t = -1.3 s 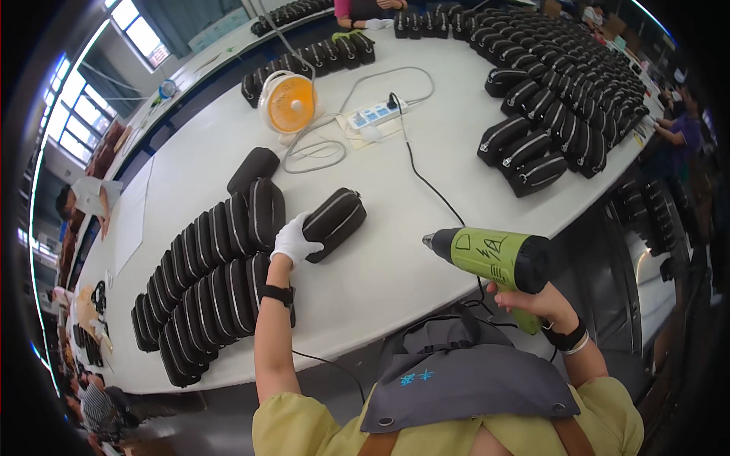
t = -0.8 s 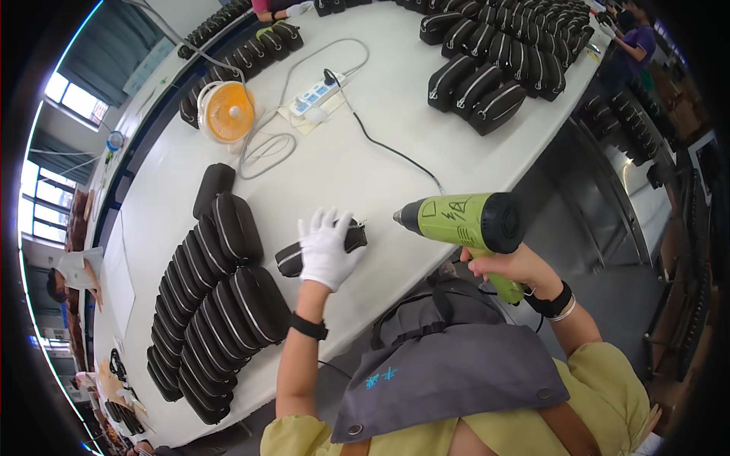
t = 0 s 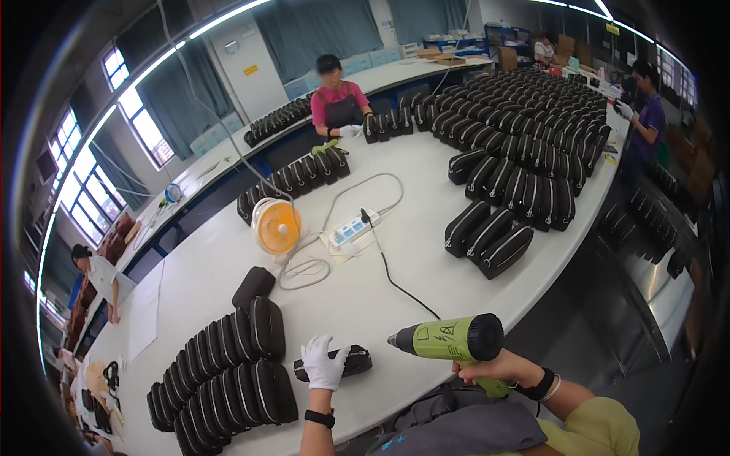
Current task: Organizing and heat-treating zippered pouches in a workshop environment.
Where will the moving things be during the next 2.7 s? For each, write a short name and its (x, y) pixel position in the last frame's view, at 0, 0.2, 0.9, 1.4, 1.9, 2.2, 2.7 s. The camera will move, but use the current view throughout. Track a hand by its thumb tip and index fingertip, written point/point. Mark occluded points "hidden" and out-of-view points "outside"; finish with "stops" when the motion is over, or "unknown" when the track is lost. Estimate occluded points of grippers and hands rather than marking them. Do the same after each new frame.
black zippered pouch: (335, 363) (337, 367) (341, 361) (338, 361) (351, 357) (354, 356) (371, 351)
green heat gun: (452, 340) (466, 333) (454, 332) (443, 338) (438, 344) (431, 346) (426, 343)
left hand: (348, 350)/(332, 340) (352, 374)/(323, 349) (333, 348)/(326, 342) (309, 363)/(296, 360) (322, 361)/(312, 358) (315, 365)/(318, 360) (330, 363)/(333, 359)
right hand: (461, 376)/(456, 370) (474, 367)/(467, 360) (464, 366)/(457, 360) (450, 373)/(442, 361) (445, 383)/(437, 366) (439, 387)/(432, 371) (436, 384)/(429, 368)

